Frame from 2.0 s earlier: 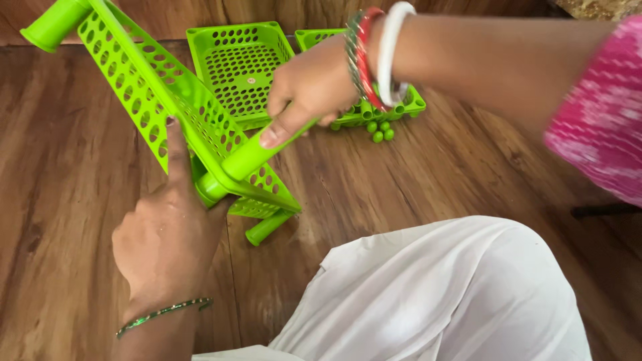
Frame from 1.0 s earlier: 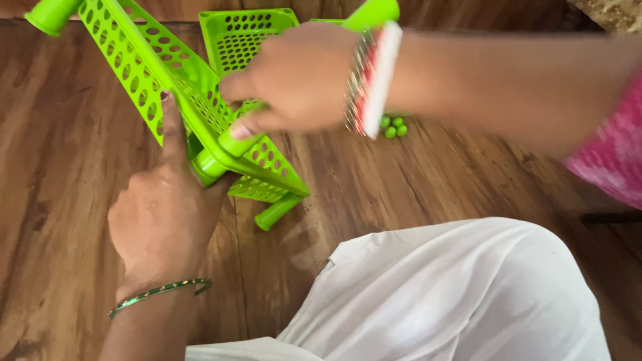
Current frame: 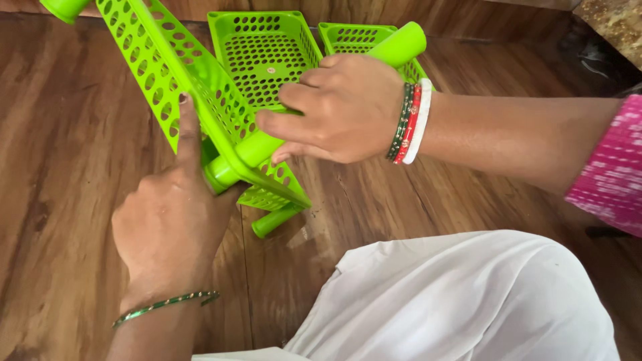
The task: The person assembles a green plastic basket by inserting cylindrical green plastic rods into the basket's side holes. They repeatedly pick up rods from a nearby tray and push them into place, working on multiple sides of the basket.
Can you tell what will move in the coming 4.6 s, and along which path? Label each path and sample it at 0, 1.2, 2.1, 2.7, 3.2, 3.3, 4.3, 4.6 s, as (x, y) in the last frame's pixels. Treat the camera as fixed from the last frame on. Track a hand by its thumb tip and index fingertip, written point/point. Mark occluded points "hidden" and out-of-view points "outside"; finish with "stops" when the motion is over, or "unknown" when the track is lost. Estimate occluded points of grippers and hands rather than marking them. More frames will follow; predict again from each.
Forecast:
green perforated plastic basket with legs: (201, 98) (191, 94) (198, 100) (186, 99) (186, 102) (187, 102) (172, 92) (172, 87)
green plastic rod: (331, 92) (309, 80) (314, 86) (293, 75) (279, 105) (280, 107) (287, 68) (286, 70)
left hand: (249, 194)/(185, 105) (238, 180)/(171, 95) (240, 183)/(176, 99) (232, 180)/(159, 96) (234, 181)/(162, 99) (234, 181)/(163, 99) (224, 183)/(153, 104) (225, 182)/(152, 107)
right hand: (277, 165)/(265, 119) (254, 156)/(258, 105) (272, 151)/(251, 115) (268, 159)/(241, 101) (258, 127)/(266, 121) (255, 129)/(269, 126) (207, 128)/(242, 99) (208, 97)/(259, 111)

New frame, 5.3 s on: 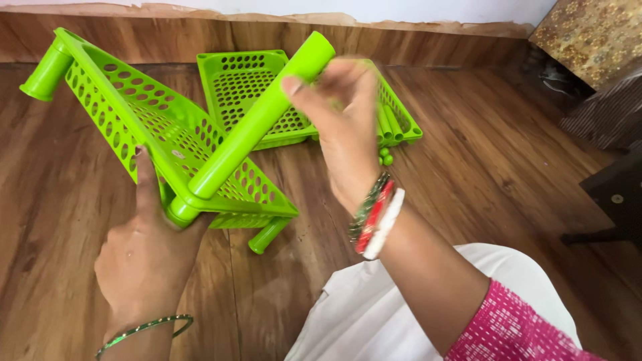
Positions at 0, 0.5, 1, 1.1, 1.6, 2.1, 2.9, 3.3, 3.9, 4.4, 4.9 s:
green perforated plastic basket with legs: (162, 132) (163, 131) (169, 133) (170, 133) (172, 135) (176, 131) (166, 140) (161, 152) (190, 164) (205, 168) (195, 170)
green plastic rod: (263, 115) (261, 110) (258, 115) (257, 114) (255, 117) (262, 116) (256, 119) (277, 126) (317, 142) (334, 165) (328, 173)
left hand: (217, 215)/(138, 155) (216, 213)/(138, 150) (215, 217)/(138, 154) (214, 215)/(136, 153) (214, 216)/(139, 154) (215, 214)/(141, 149) (215, 221)/(136, 163) (246, 232)/(161, 188) (275, 236)/(271, 208) (290, 251)/(284, 208) (298, 256)/(295, 212)
right hand: (285, 81)/(317, 57) (236, 125)/(239, 117) (247, 130)/(238, 105) (244, 129)/(241, 109) (236, 141)/(228, 115) (225, 139)/(236, 135) (217, 163)/(223, 148) (224, 178)/(243, 152) (299, 194)/(298, 176) (318, 210)/(319, 190) (319, 216)/(327, 193)

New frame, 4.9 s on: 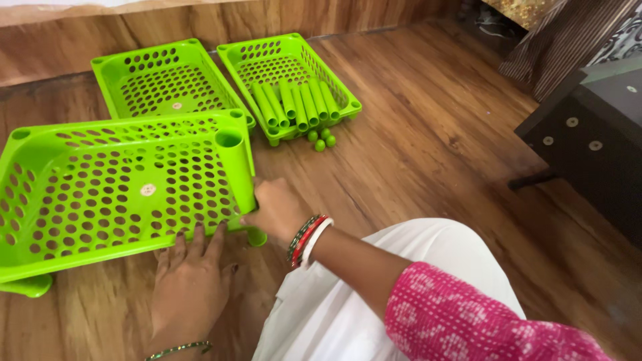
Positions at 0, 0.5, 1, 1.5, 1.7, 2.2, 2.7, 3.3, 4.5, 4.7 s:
green perforated plastic basket with legs: (122, 191) (155, 188) (155, 188) (155, 188) (155, 188) (155, 188) (155, 188) (155, 188) (155, 188) (176, 191)
green plastic rod: (239, 174) (240, 174) (240, 174) (240, 174) (240, 174) (240, 174) (240, 174) (240, 174) (240, 174) (303, 145)
green plastic rod: hidden hidden hidden (305, 88) (305, 88) (304, 88) (307, 86) (309, 3) (220, 73) (175, 97)
left hand: (231, 269)/(219, 223) (195, 175)/(181, 163) (391, 93)/(369, 42) (296, 98)/(271, 95) (285, 104)/(265, 105) (287, 115)/(275, 117) (295, 110)/(280, 106) (320, 47)/(306, 34) (11, 256)/(9, 271) (30, 260)/(44, 279)
right hand: (243, 222)/(249, 194) (263, 193)/(255, 176) (323, 110)/(320, 109) (293, 112)/(295, 104) (281, 117)/(279, 98) (289, 119)/(294, 108) (312, 96)/(316, 97) (324, 72)/(327, 53) (231, 164)/(237, 143) (195, 190)/(198, 172)

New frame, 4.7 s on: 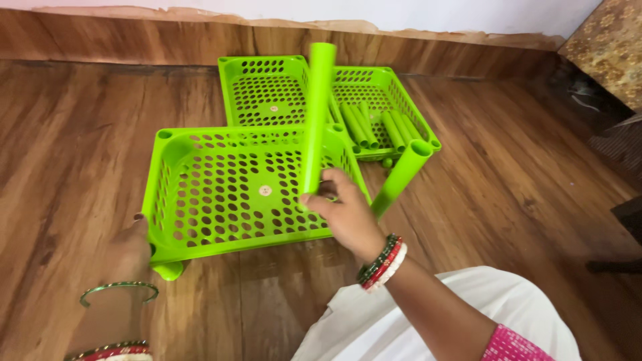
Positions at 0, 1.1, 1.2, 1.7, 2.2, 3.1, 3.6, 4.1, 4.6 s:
green perforated plastic basket with legs: (256, 189) (215, 151) (219, 156) (239, 169) (243, 168) (243, 174) (226, 174) (214, 159) (208, 151)
green plastic rod: (398, 180) (402, 269) (403, 282) (420, 294) (337, 329) (346, 311) (351, 301) (330, 288) (328, 272)
green plastic rod: (317, 118) (295, 107) (330, 103) (414, 154) (419, 191) (392, 185) (403, 195) (356, 144) (343, 131)
left hand: (140, 218)/(141, 237) (108, 117)/(113, 113) (124, 95)/(129, 93) (192, 68)/(180, 61) (199, 67)/(183, 90) (209, 80)/(182, 98) (218, 148)/(190, 118) (173, 94)/(155, 92) (174, 73)/(147, 45)
right hand: (304, 199)/(307, 183) (182, 171)/(191, 131) (192, 171)/(206, 124) (268, 178)/(267, 146) (279, 217)/(277, 181) (291, 319)/(324, 270) (351, 219)/(371, 166) (297, 127)/(331, 166) (266, 169)/(287, 124)

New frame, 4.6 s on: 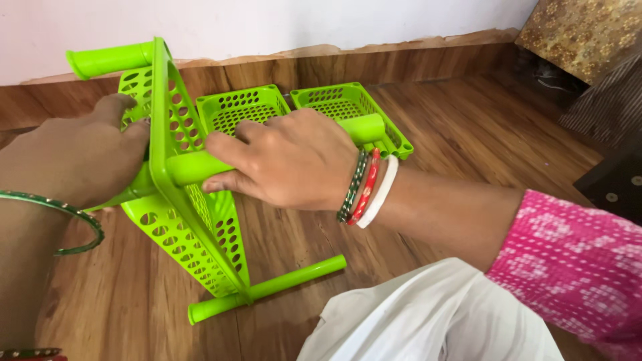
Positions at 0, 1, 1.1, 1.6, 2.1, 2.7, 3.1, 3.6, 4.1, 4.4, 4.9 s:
green perforated plastic basket with legs: (187, 186) (184, 182) (186, 180) (177, 178) (179, 181) (183, 177) (180, 178) stops
green plastic rod: (276, 149) (260, 155) (261, 158) (267, 146) (263, 152) (266, 152) (266, 145) (265, 146) (270, 138) (270, 142) (262, 141)
left hand: (140, 123)/(118, 103) (143, 116)/(121, 94) (143, 115)/(123, 95) (138, 110)/(115, 89) (137, 108)/(116, 85) (145, 113)/(122, 86) (139, 106)/(118, 85) (142, 107)/(118, 82) (138, 103)/(118, 85) (138, 104)/(115, 86) (139, 101)/(121, 78)
right hand: (220, 190)/(236, 151) (172, 185)/(227, 172) (176, 165)/(237, 177) (199, 189)/(203, 142) (181, 154)/(222, 183) (198, 183)/(241, 166) (189, 166)/(229, 148) (195, 166)/(245, 163) (201, 176)/(220, 130) (196, 171)/(233, 147) (180, 167)/(213, 143)

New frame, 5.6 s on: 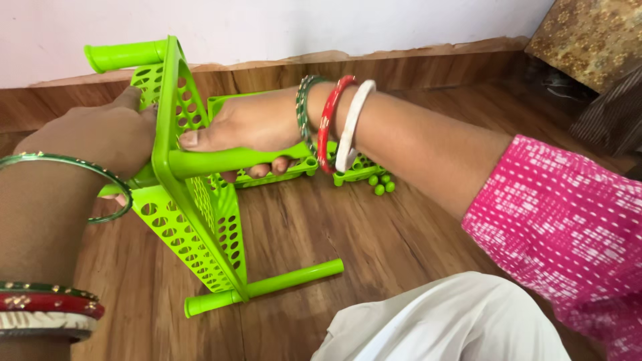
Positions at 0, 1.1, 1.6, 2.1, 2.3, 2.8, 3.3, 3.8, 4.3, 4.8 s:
green plastic rod: (273, 153) (274, 144) (283, 144) (271, 141) (275, 143) (271, 149) (275, 137) (271, 137) (273, 147) (278, 141)
right hand: (187, 136)/(238, 171) (199, 167)/(234, 151) (206, 175)/(254, 161) (194, 172)/(224, 128) (210, 175)/(242, 138) (194, 154)/(246, 161) (215, 170)/(244, 140) (203, 170)/(232, 139) (202, 169)/(249, 169) (215, 184)/(213, 136)

